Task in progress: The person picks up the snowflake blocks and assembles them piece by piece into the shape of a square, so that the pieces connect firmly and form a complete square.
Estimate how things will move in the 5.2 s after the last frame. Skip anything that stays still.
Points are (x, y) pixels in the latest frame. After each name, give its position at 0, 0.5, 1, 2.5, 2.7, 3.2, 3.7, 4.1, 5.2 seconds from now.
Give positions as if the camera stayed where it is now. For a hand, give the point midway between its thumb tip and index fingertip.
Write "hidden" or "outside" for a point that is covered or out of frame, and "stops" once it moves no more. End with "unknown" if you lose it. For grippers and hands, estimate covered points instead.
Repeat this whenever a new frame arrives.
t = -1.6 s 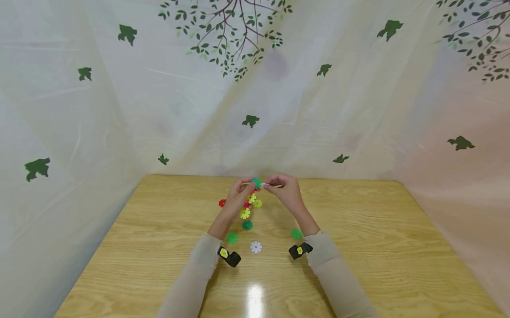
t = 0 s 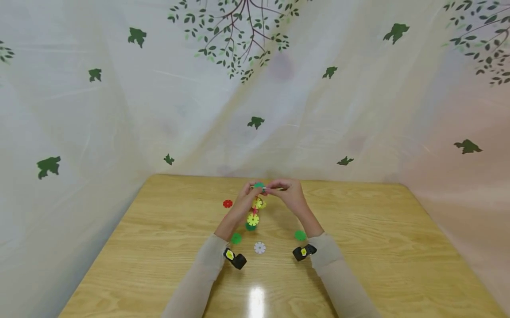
multicolored snowflake block chain: (257, 205) (253, 202) (253, 201) (249, 199) (249, 199) (248, 200) (249, 200) (250, 201) (253, 201)
white snowflake block: (260, 247) (260, 247) (260, 247) (265, 242) (268, 240) (275, 230) (276, 206) (274, 191) (270, 186)
right hand: (267, 188) (269, 188) (266, 213) (264, 244) (267, 242) (273, 229) (275, 203) (274, 188) (271, 184)

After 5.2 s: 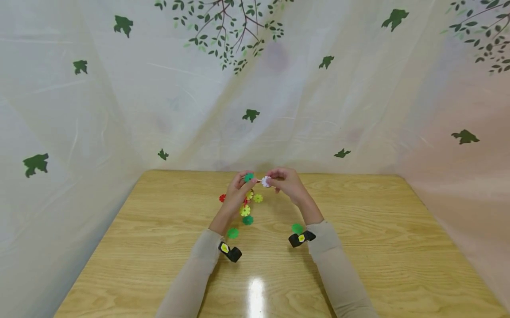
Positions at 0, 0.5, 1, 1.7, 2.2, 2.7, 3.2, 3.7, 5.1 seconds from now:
left hand: (255, 175) (254, 175) (256, 176) (260, 179) (263, 184) (260, 181) stops
right hand: (267, 178) (265, 177) (266, 178) (266, 177) (265, 179) (281, 197) (294, 223) (296, 228) (291, 224)

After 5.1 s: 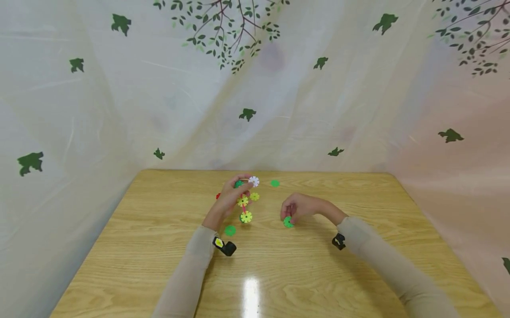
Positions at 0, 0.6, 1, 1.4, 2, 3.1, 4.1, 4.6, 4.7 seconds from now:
light green snowflake block: (288, 222) (277, 209) (272, 194) (268, 183) (266, 180) stops
right hand: (288, 221) (277, 209) (272, 192) (270, 182) (267, 179) stops

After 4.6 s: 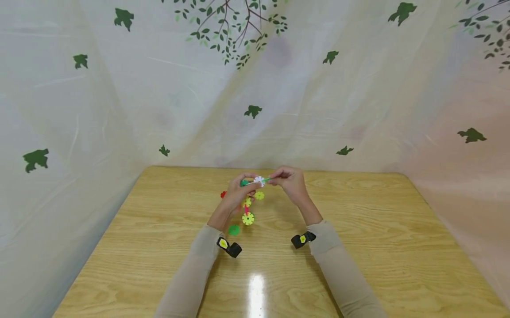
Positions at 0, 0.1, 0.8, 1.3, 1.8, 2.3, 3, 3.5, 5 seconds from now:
multicolored snowflake block chain: (247, 202) (248, 203) (255, 207) (261, 215) (259, 215) stops
white snowflake block: (259, 181) (260, 182) (267, 188) (269, 197) (268, 197) stops
light green snowflake block: (268, 179) (268, 180) (275, 185) (274, 192) (275, 193) hidden hidden hidden hidden
light green snowflake block: (309, 208) (309, 208) (309, 208) (309, 208) (309, 208) (309, 208) (310, 208) (309, 208) (289, 193)
left hand: (261, 181) (261, 181) (268, 186) (272, 192) stops
right hand: (269, 179) (269, 179) (275, 186) (275, 192) (275, 194) (290, 195) (308, 207) (307, 209) (286, 189)

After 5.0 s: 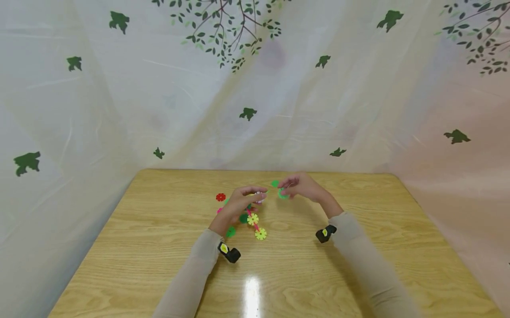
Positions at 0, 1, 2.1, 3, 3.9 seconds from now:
light green snowflake block: (284, 193) (272, 187) (268, 188) stops
right hand: (281, 190) (270, 182) (266, 182) stops

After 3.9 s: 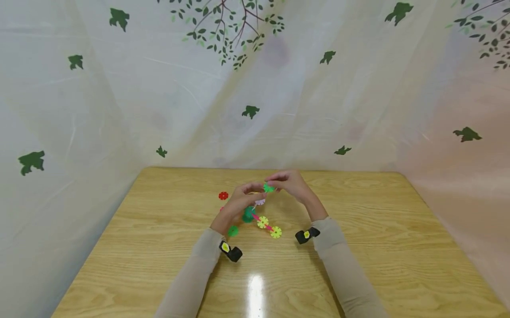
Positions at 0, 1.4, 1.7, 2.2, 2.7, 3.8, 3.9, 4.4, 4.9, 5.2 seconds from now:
white snowflake block: (255, 208) (257, 213) (259, 215) stops
light green snowflake block: (269, 187) (263, 189) (262, 190) stops
light green snowflake block: (278, 182) (278, 182) (278, 182) (279, 183) (283, 189) (277, 190) (274, 188) (267, 186) stops
right hand: (268, 182) (279, 180) (279, 181) (279, 184) (284, 190) (278, 189) (275, 187) (270, 186) (270, 190) (269, 191)

